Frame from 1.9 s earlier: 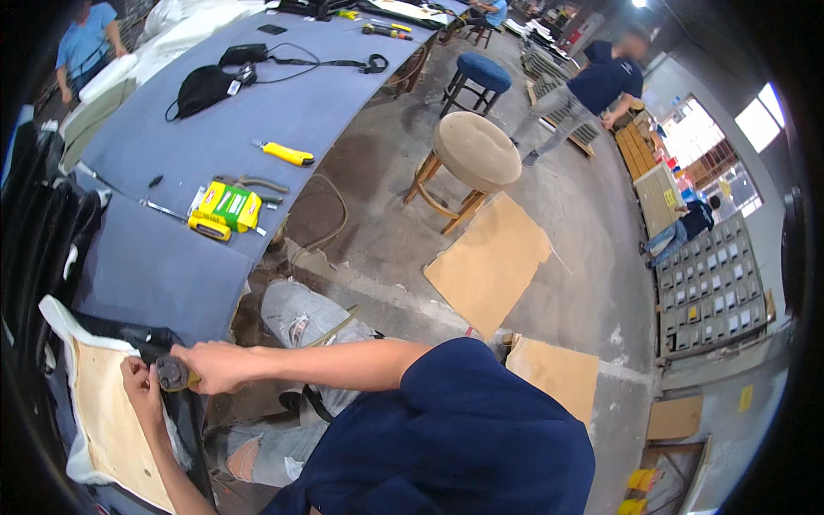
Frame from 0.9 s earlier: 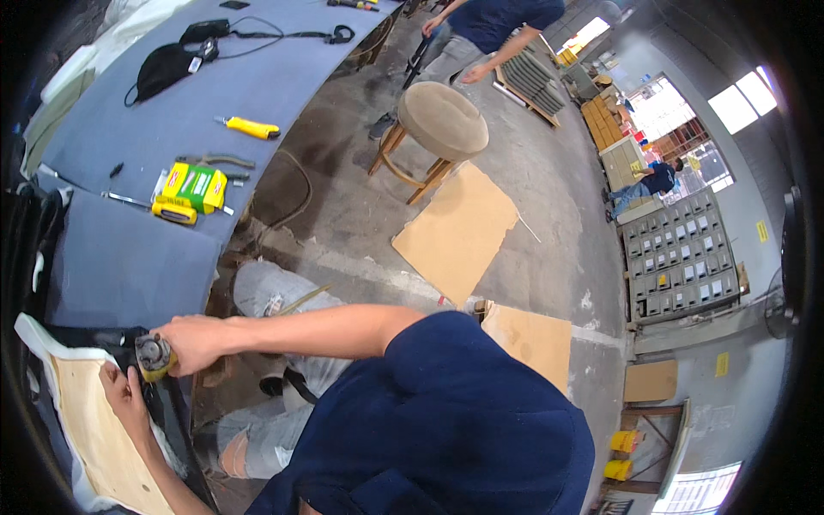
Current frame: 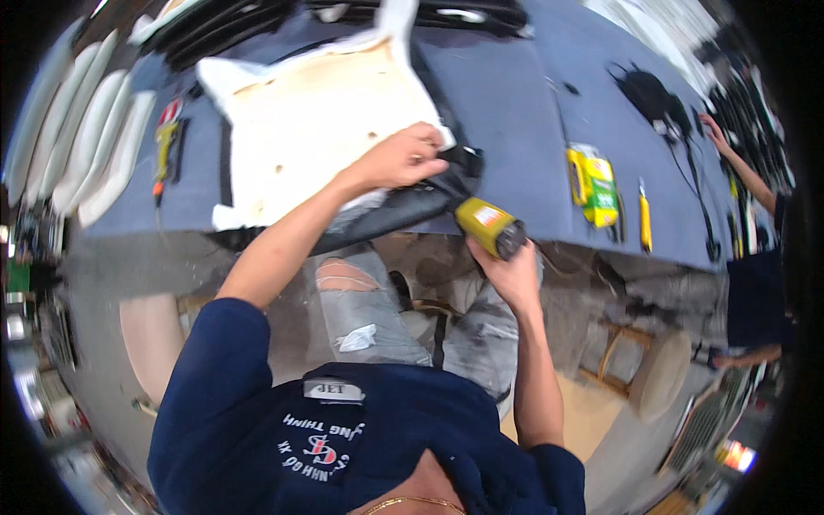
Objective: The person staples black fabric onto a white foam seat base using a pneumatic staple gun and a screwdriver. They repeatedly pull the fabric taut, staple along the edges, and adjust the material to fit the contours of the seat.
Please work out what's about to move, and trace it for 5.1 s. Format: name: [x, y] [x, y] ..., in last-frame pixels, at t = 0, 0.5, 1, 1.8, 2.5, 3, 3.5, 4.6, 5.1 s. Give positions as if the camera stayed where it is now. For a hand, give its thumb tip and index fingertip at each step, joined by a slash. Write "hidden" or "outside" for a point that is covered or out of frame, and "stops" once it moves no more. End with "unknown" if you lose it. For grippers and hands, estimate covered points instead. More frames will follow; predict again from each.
yellow pneumatic staple gun: [489, 229] [475, 217] [471, 217] [474, 219] [468, 205] [463, 210] [489, 229] [507, 224] [486, 224]
seat base with white foam and black fabric: [332, 135] [358, 139] [360, 135] [361, 129] [335, 142] [370, 123] [324, 131] [347, 119] [350, 151]
left hand: [445, 172]/[418, 166] [414, 154]/[396, 151] [409, 152]/[387, 150] [411, 152]/[390, 148] [423, 154]/[404, 148] [413, 156]/[397, 149] [440, 174]/[418, 165] [451, 176]/[455, 147] [414, 173]/[394, 166]
right hand: [472, 242]/[480, 228] [449, 233]/[465, 207] [443, 230]/[454, 204] [445, 226]/[459, 202] [448, 217]/[459, 196] [437, 225]/[449, 194] [468, 236]/[480, 220] [487, 240]/[498, 229] [460, 234]/[473, 216]

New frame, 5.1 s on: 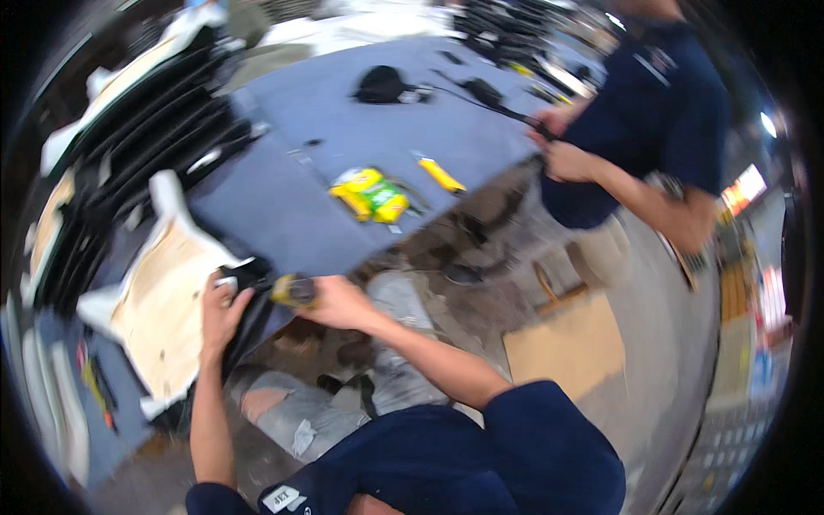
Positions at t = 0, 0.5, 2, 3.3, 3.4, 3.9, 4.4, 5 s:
yellow pneumatic staple gun: [295, 292] [335, 288] [322, 261] [303, 245] stops
long yellow-handled screwdriver: [336, 192] [336, 192] [336, 192] [340, 187] [330, 192] [376, 251] [366, 316] [287, 323]
seat base with white foam and black fabric: [174, 309] [159, 318] [151, 325] [155, 294] [155, 294] [155, 294] [140, 330] [129, 304]
left hand: [246, 296]/[233, 300] [271, 291]/[253, 289] [202, 353]/[197, 354] [203, 393]/[187, 385] [203, 397]/[187, 390] [202, 394]/[186, 389] [243, 308]/[225, 288] [232, 324]/[223, 291]
right hand: [298, 313]/[302, 294] [332, 305]/[338, 293] [314, 271]/[311, 256] [347, 198]/[353, 190] [342, 204]/[350, 195] [385, 265]/[386, 246] [401, 331]/[393, 303] [332, 325]/[311, 312]

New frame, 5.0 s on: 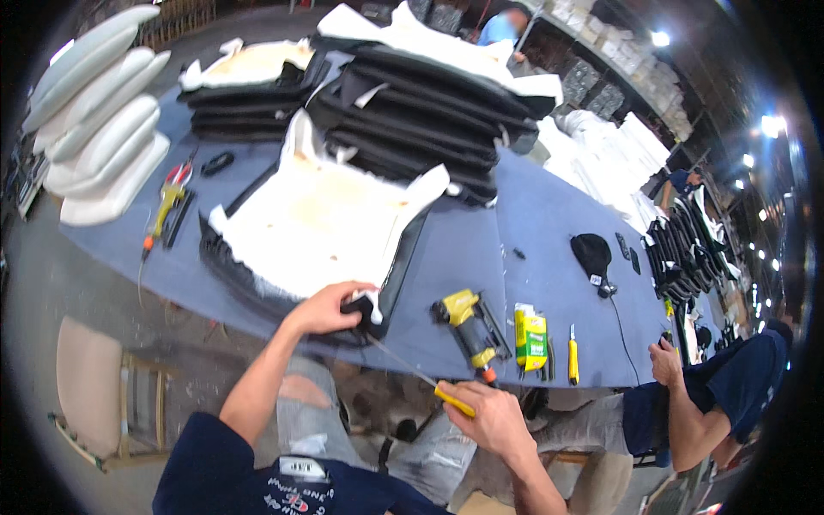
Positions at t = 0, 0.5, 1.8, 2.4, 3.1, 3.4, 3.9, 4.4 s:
long yellow-handled screwdriver: [427, 381] [413, 401] [438, 374] [446, 394] [410, 371] [390, 358] [350, 330] [344, 306]
seat base with white foam and black fabric: [319, 232] [335, 237] [306, 261] [362, 248] [322, 274] [305, 266] [277, 254] [276, 253]
left hand: [355, 318]/[373, 289] [352, 318]/[373, 294] [363, 319]/[381, 295] [363, 310]/[366, 287] [326, 311]/[334, 286] [308, 316]/[308, 278] [331, 333]/[317, 315] [324, 329]/[308, 315]
right hand: [448, 407]/[442, 386] [422, 421]/[424, 402] [461, 389]/[459, 374] [450, 413]/[453, 397] [399, 371]/[404, 364] [375, 358]/[377, 348] [344, 299]/[342, 283] [311, 282]/[312, 259]

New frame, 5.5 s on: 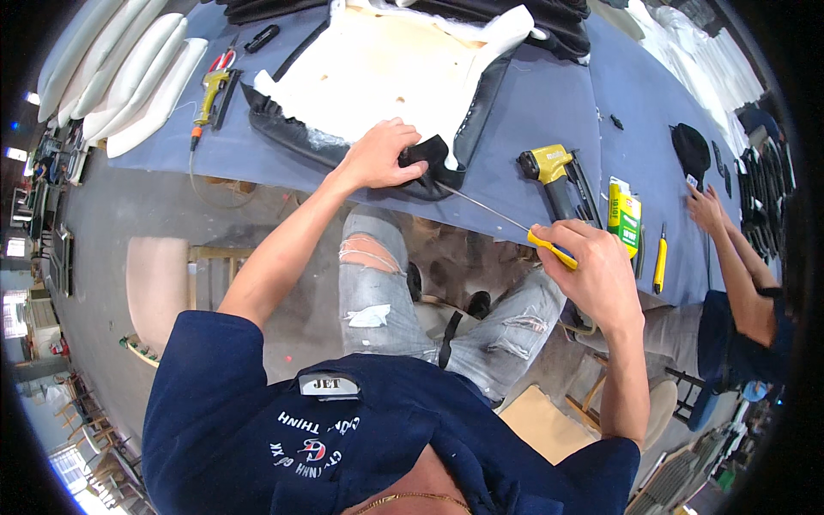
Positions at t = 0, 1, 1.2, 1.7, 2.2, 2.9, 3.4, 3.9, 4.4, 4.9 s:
long yellow-handled screwdriver: [520, 228] [521, 232] [522, 229] [485, 266] [477, 261] [471, 252] [460, 251] [464, 253] [447, 264] [442, 270]
seat base with white foam and black fabric: [373, 80] [373, 81] [373, 89] [376, 96] [392, 73] [397, 70] [396, 66] [377, 66] [412, 76] [412, 76]
left hand: [423, 167]/[413, 146] [424, 164]/[411, 144] [425, 167]/[414, 147] [422, 168]/[415, 147] [417, 165]/[404, 147] [403, 158]/[400, 136] [412, 160]/[403, 140] [419, 164]/[408, 146] [412, 154]/[405, 111] [401, 194]/[402, 188]
right hand: [544, 251]/[539, 234] [544, 260]/[542, 240] [548, 254]/[545, 235] [489, 295]/[497, 282] [482, 292]/[491, 277] [476, 283]/[488, 262] [473, 279]/[468, 269] [484, 272]/[461, 279] [465, 286]/[439, 286] [460, 286]/[447, 278]

